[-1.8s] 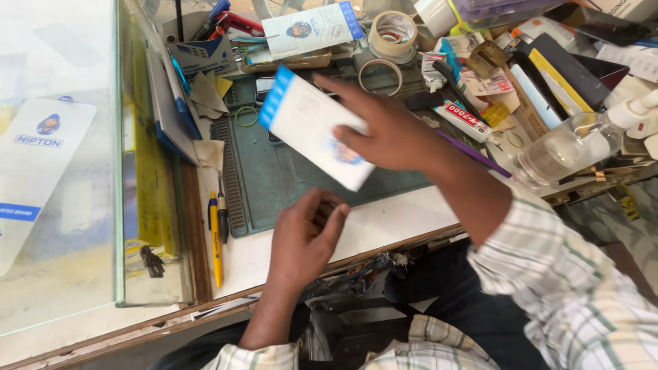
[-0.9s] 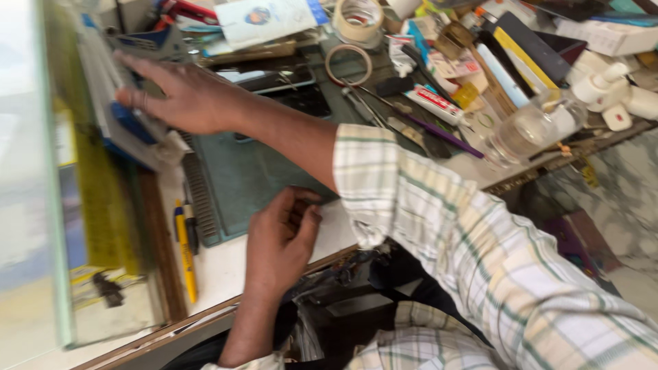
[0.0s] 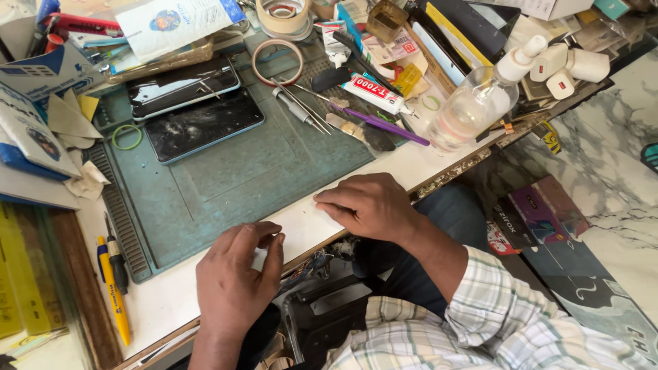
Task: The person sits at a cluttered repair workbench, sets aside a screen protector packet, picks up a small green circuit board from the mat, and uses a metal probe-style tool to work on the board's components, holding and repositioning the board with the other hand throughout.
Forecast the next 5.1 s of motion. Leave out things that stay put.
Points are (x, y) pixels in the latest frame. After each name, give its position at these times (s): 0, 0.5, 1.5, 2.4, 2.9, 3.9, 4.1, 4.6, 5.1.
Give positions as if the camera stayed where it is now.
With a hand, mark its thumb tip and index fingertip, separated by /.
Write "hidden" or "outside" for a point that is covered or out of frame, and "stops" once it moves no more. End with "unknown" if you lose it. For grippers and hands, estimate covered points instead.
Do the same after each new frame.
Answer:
thin red tape ring: (278, 63) (278, 63) (278, 63) (278, 63) (278, 63) (278, 63) (278, 63) (285, 49) outside
metal tweezers: (307, 110) (307, 110) (307, 110) (307, 110) (307, 110) (323, 91) (348, 77) (334, 76) (315, 74)
left hand: (279, 237)/(272, 232) (284, 238)/(277, 230) (291, 239)/(283, 234) (282, 228)/(275, 217) (239, 216)/(233, 220) (255, 225)/(248, 223) stops
right hand: (324, 206)/(327, 199) (321, 202)/(324, 194) (323, 195)/(328, 189) (341, 156)/(347, 158) (254, 41)/(273, 37) (310, 65)/(318, 56) (338, 51)/(346, 43) (309, 63)/(306, 58) (305, 8)/outside

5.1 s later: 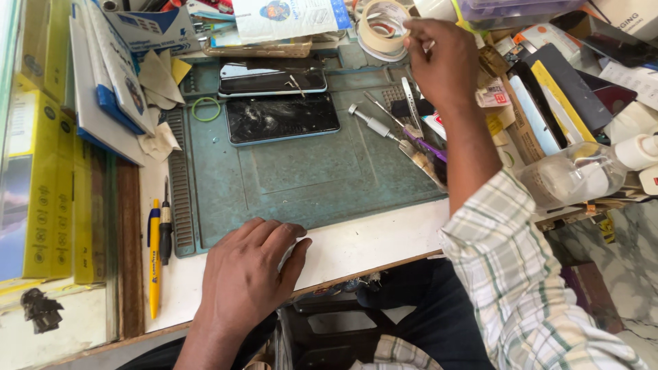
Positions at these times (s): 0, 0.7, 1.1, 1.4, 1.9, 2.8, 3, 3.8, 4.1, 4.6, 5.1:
thin red tape ring: (387, 20) (382, 4) stops
small silver screwdriver: (377, 125) (378, 126) (417, 78) (415, 96) (412, 87) stops
purple toothbrush: (430, 147) (430, 147) (430, 147) (430, 147) (430, 147) (453, 121) (454, 134) (432, 155) stops
worn beige glue tube: (418, 159) (418, 159) (418, 159) (418, 159) (418, 159) (418, 159) (418, 159) (418, 159) (423, 165) (430, 152) (416, 143)
left hand: (304, 242)/(295, 239) (303, 240)/(294, 239) (303, 242)/(295, 239) (303, 242)/(295, 240) (303, 243)/(294, 242) (303, 242)/(295, 241) (304, 241)/(296, 240) (302, 237)/(296, 234) (297, 231)/(290, 224) (279, 218)/(271, 217) (275, 218)/(266, 213)
right hand: (402, 42)/(404, 29) (364, 122)/(375, 107) (406, 83)/(421, 70) (409, 81)/(432, 73) (392, 125)/(405, 116) (429, 50)/(439, 39) (424, 59)/(441, 31) (411, 132)/(414, 124) (408, 155)/(415, 146) (412, 130)/(419, 122) (389, 105)/(400, 99)

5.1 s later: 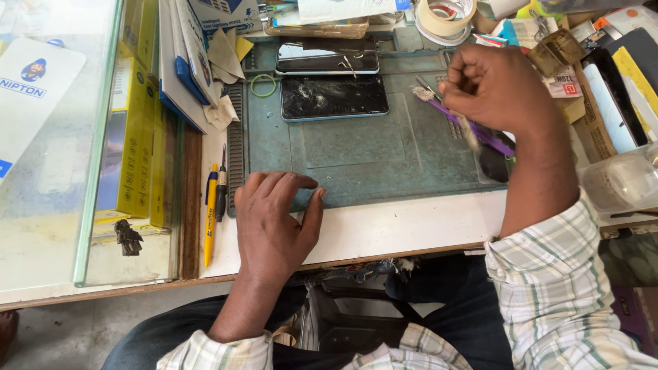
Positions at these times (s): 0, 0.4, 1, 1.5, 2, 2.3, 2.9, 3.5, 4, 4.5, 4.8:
worn beige glue tube: (468, 132) (458, 136) (451, 143) (450, 144) (448, 143) (448, 143) (448, 144) (448, 136) (443, 121) (427, 82) (424, 80)
left hand: (318, 192)/(310, 187) (319, 193)/(312, 187) (268, 129)/(260, 119) (251, 108)/(248, 110) (260, 112)/(255, 112) (252, 84)/(240, 77) (256, 59)/(254, 54) (297, 68)/(284, 68) (303, 127)/(298, 127) (336, 158)/(332, 156) (328, 148)/(327, 148)
right hand: (443, 92)/(455, 86) (414, 110)/(428, 99) (408, 126)/(419, 112) (409, 125)/(419, 113) (410, 125)/(419, 112) (410, 125)/(419, 113) (408, 125)/(417, 111) (408, 120)/(414, 107) (422, 84)/(426, 71) (434, 59)/(443, 42) (422, 75)/(429, 37)

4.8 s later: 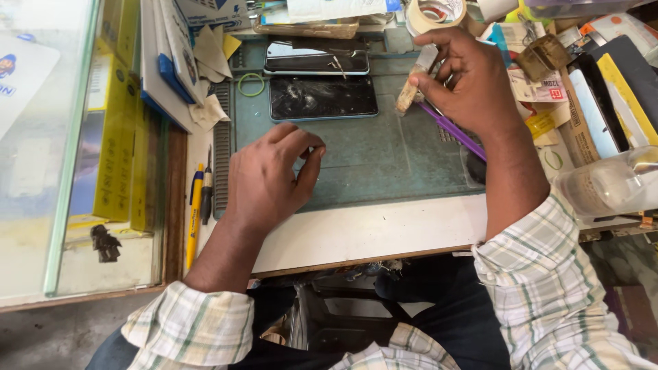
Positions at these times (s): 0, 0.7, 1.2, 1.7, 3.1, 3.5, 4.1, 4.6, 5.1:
purple toothbrush: (447, 124) (447, 124) (447, 124) (456, 111) (442, 135) stops
worn beige glue tube: (413, 84) (469, 49) (447, 90) (429, 60) stops
left hand: (318, 152)/(317, 152) (323, 165)/(320, 163) (326, 165)/(323, 164) (326, 170)/(323, 168) (332, 173)/(329, 171) (331, 172)/(326, 170) stops
right hand: (412, 79)/(419, 42) (469, 43)/outside (437, 73)/(446, 52) (428, 80)/(443, 78) (401, 93)/(411, 86) (400, 95)/(409, 89) stops

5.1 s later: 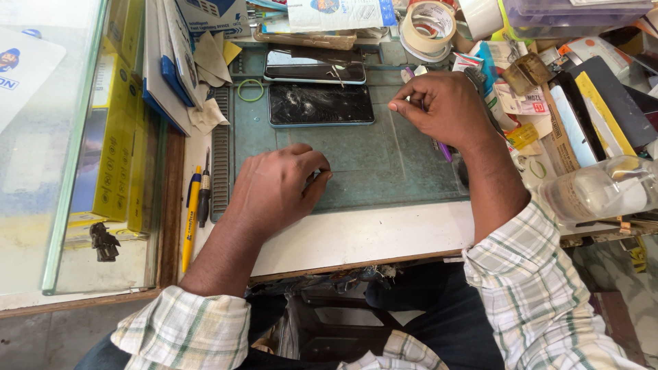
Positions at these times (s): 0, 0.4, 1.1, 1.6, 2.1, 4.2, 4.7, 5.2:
left hand: (325, 176)/(320, 175) (328, 177)/(323, 177) (327, 181)/(323, 179) (328, 182)/(334, 159) (325, 184)/(329, 122) (325, 174)/(320, 175) (325, 173)/(321, 172) (322, 172)/(317, 170)
right hand: (392, 107)/(400, 101) (393, 107)/(400, 102) (393, 110)/(398, 103) (378, 122)/(385, 110) (328, 199)/(336, 178) unknown

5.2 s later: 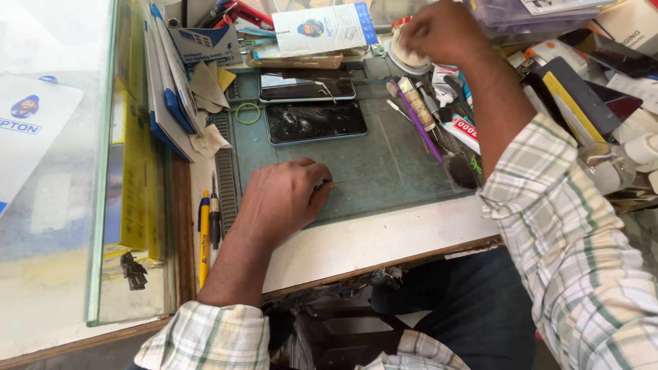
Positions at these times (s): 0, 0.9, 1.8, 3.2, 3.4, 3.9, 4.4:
left hand: (327, 185)/(322, 183) (327, 184)/(322, 185) (301, 155)/(301, 148) (300, 167)/(298, 149) (300, 166)/(299, 149) (300, 158)/(299, 156) (297, 156)/(298, 166)

